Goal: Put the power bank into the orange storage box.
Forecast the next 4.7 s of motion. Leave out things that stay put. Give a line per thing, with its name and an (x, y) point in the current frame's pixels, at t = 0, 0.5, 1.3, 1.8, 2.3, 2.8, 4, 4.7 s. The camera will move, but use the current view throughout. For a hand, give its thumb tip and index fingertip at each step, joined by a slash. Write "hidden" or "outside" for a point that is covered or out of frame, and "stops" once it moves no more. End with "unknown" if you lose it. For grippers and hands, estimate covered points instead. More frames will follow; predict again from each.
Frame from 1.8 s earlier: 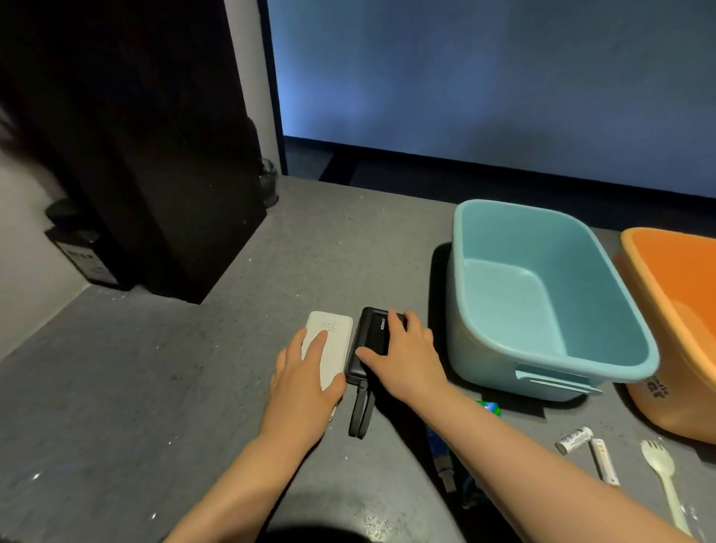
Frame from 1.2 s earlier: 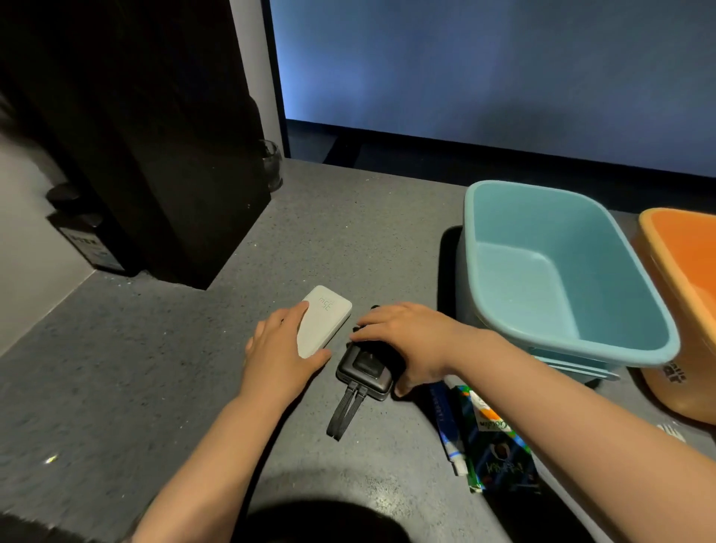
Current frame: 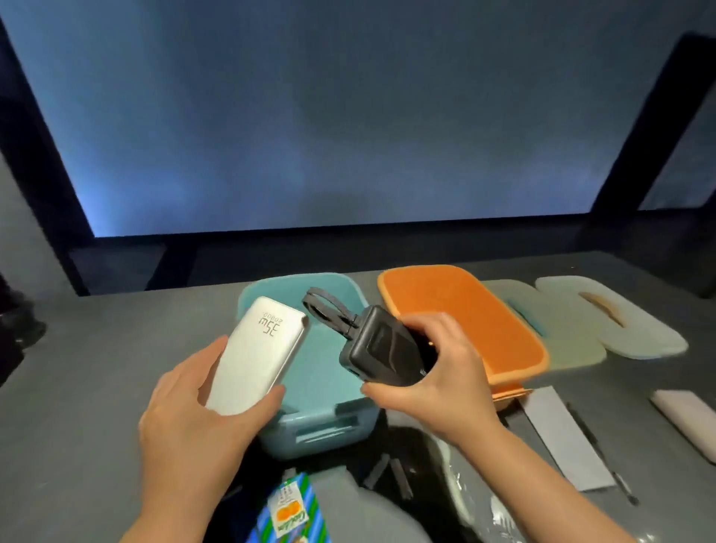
white 35W power bank: (254, 362) (409, 299) (404, 286) (437, 290) (445, 307) (424, 312) (445, 319) (445, 319)
black power bank with strap: (388, 353) (503, 296) (428, 328) (437, 334) stops
left hand: (281, 398)/(227, 337) (437, 323)/(394, 281) (423, 311)/(392, 265) (449, 315)/(432, 269) (458, 331)/(441, 273) (441, 352)/(433, 309) (548, 373)/(547, 351) outside
right hand: (365, 390)/(387, 326) (485, 315)/(492, 281) (432, 348)/(428, 324) (462, 305)/(450, 249) (454, 331)/(438, 292) (436, 328)/(429, 302) (570, 372)/(566, 347) outside

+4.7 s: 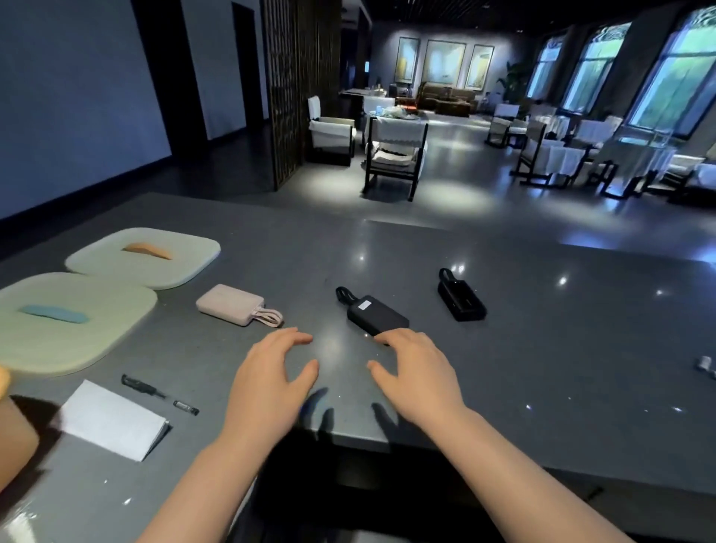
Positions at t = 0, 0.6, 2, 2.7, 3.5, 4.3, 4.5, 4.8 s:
dark gray power bank with white sticker: (377, 316) (379, 314) (363, 296) outside outside outside outside outside
glossy black power bank with strap: (461, 299) (461, 299) (434, 287) (120, 356) outside outside outside outside
left hand: (315, 362)/(313, 338) (360, 327)/(356, 313) (375, 311)/(345, 282) (5, 473)/outside outside outside outside outside
right hand: (370, 356)/(372, 330) (385, 319)/(391, 301) (419, 299)/(437, 277) (109, 407)/(117, 334) outside outside outside outside

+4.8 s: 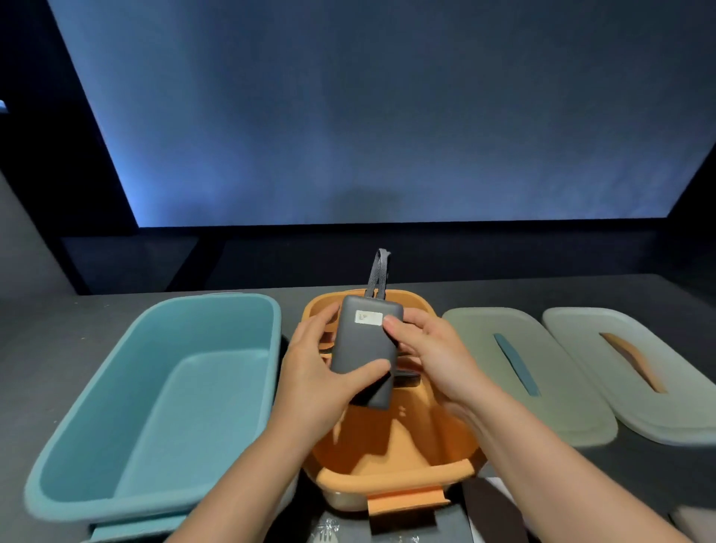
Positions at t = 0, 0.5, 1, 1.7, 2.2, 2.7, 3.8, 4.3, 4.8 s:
dark gray power bank with white sticker: (366, 348) (381, 345) (380, 333) (377, 320) stops
left hand: (386, 364)/(344, 305) (395, 369)/(373, 346) (352, 396)/(350, 380) (355, 400)/(360, 387) stops
right hand: (384, 319)/(373, 317) (356, 343)/(377, 312) (383, 355)/(357, 308) (377, 392)/(359, 388) (381, 384)/(352, 369) (375, 333)/(374, 312) (377, 344)/(385, 306) (373, 333)/(382, 309) (391, 340)/(391, 310)

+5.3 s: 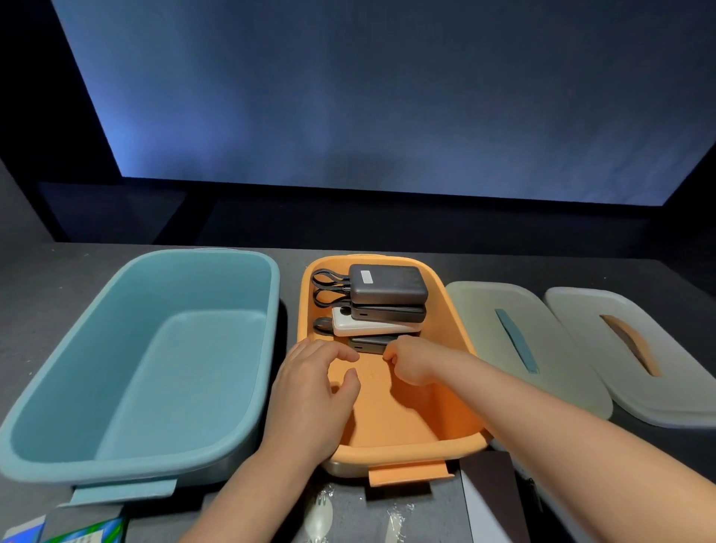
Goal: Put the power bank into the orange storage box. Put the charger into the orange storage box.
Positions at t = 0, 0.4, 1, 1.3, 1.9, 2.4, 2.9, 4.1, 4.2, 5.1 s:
dark gray power bank with white sticker: (388, 283) (388, 283) (386, 282) (384, 285) (387, 362) (380, 365) (402, 381) hidden hidden hidden
left hand: (354, 368)/(362, 358) (357, 374)/(360, 361) (358, 369)/(364, 361) (358, 369)/(365, 359) (352, 369)/(361, 367) (350, 368)/(361, 366) (389, 406)/(399, 394) unknown
right hand: (402, 363)/(388, 361) (402, 361)/(380, 348) (375, 299)/(379, 261) (374, 306)/(379, 260) (375, 391)/(383, 335) (375, 388)/(378, 349) (421, 387)/(426, 365) unknown

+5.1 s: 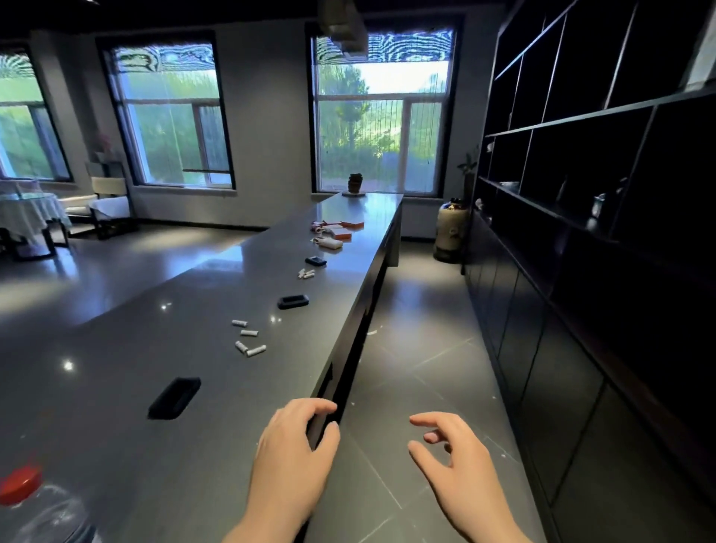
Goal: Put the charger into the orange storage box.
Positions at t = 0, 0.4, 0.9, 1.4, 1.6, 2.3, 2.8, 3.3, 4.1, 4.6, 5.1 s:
pink power bank with red-bordered label: (329, 243) (329, 243) (329, 243) (329, 243) (329, 243) (329, 243) (328, 242) (330, 240) (335, 236) (395, 250) (449, 277)
white power bank with loop cable: hidden (332, 228) (332, 228) (332, 228) (332, 228) (332, 228) (332, 228) (331, 228) (334, 218) (371, 231) (400, 248)
left hand: (333, 422)/(340, 409) (393, 310)/(397, 301) (383, 265)/(384, 260) (375, 242)/(376, 238) (375, 236)/(375, 231) (345, 236)/(339, 232) (338, 239)/(326, 235) (330, 243)/(320, 240) (342, 230)/(335, 227) (393, 240)/(398, 236) (435, 266)/(453, 257)
right hand: (410, 449)/(407, 430) (442, 326)/(441, 314) (416, 277)/(414, 266) (405, 255)/(402, 245) (402, 243)/(399, 235) (367, 226)/(364, 221) (344, 224)/(341, 221) (335, 229)/(327, 226) (340, 222)/(330, 214) (377, 239)/(369, 225) (408, 259)/(398, 241)

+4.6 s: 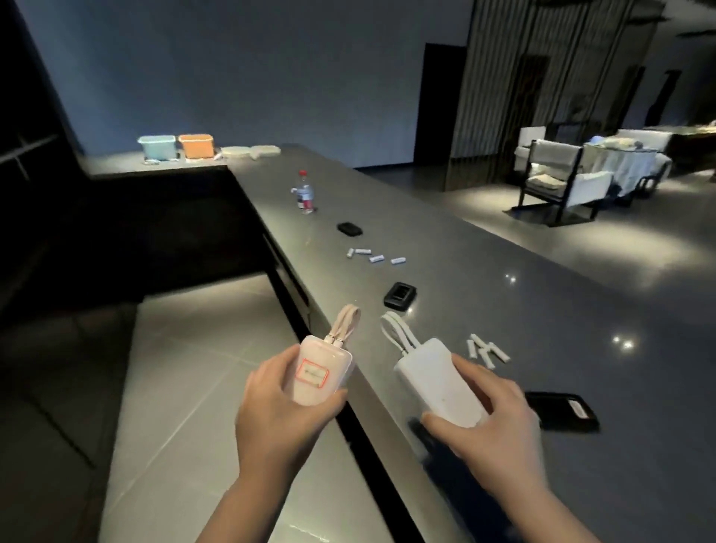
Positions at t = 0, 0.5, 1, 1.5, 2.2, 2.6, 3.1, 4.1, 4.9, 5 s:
pink power bank with red-bordered label: (315, 377) (164, 308) (175, 234) (151, 195) (175, 162) (172, 157) (175, 146) (174, 135) (180, 136) (181, 137)
white power bank with loop cable: (443, 387) (261, 279) (238, 214) (198, 177) (211, 152) (204, 146) (207, 140) (203, 129) (204, 147) (204, 147)
left hand: (346, 396)/(309, 349) (187, 311)/(147, 281) (195, 231)/(166, 211) (165, 191)/(141, 178) (185, 158)/(169, 150) (181, 154)/(167, 145) (182, 142)/(171, 135) (179, 131)/(170, 126) (186, 132)/(176, 127) (187, 133)/(177, 128)
right hand: (428, 425)/(447, 363) (250, 308)/(264, 263) (230, 232)/(242, 203) (193, 191)/(202, 170) (206, 162)/(213, 147) (200, 153)/(206, 143) (202, 146)/(210, 137) (199, 134)/(206, 126) (206, 150)/(204, 147) (207, 150)/(206, 146)

